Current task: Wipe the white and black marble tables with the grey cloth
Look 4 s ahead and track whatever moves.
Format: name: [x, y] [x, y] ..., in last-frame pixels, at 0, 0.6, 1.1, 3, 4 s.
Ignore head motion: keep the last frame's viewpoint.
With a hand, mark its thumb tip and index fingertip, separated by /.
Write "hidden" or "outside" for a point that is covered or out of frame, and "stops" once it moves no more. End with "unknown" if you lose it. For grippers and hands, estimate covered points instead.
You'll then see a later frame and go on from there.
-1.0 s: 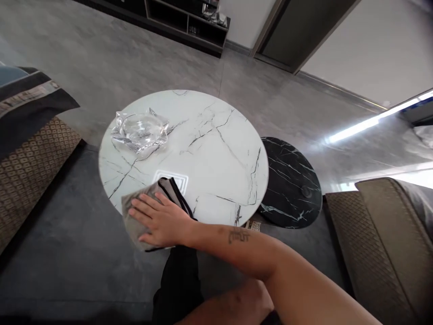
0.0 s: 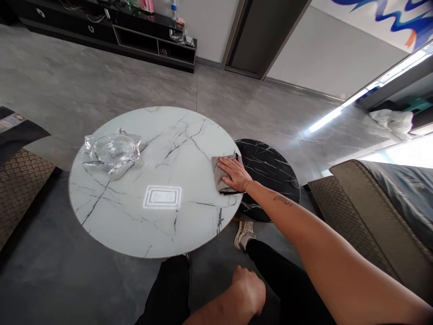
grey cloth with black trim: [228, 174] [225, 144] [228, 155] [201, 221] [194, 222]
left hand: [259, 315]/[257, 292] [257, 313]/[253, 295] [262, 317]/[259, 297] [264, 310]/[265, 296] [266, 301]/[262, 290]
right hand: [222, 178]/[218, 163] [218, 141]/[223, 132] [224, 150]/[230, 142] [203, 239]/[189, 224] [192, 255]/[179, 245]

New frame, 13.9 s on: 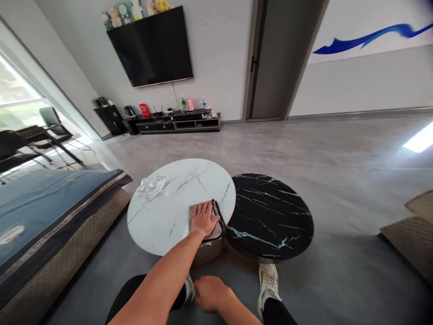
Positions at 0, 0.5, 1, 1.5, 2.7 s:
grey cloth with black trim: [206, 221] [157, 233] [153, 235] [195, 219] [162, 235]
left hand: [219, 215]/[212, 202] [168, 220]/[158, 213] [161, 221]/[148, 217] [204, 214]/[198, 203] [172, 224]/[164, 215]

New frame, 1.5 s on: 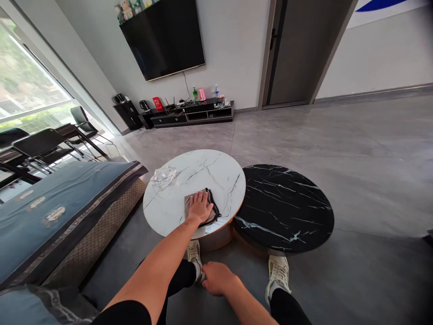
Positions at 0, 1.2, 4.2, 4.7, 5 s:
grey cloth with black trim: [202, 208] [171, 221] [241, 178] [230, 208] [200, 229]
left hand: [211, 204]/[206, 194] [181, 212]/[174, 203] [250, 177]/[242, 168] [238, 213]/[235, 196] [201, 237]/[210, 220]
right hand: [204, 284]/[203, 276] [206, 283]/[204, 275] [190, 280]/[187, 277] [196, 292]/[199, 291] [199, 293]/[196, 288]

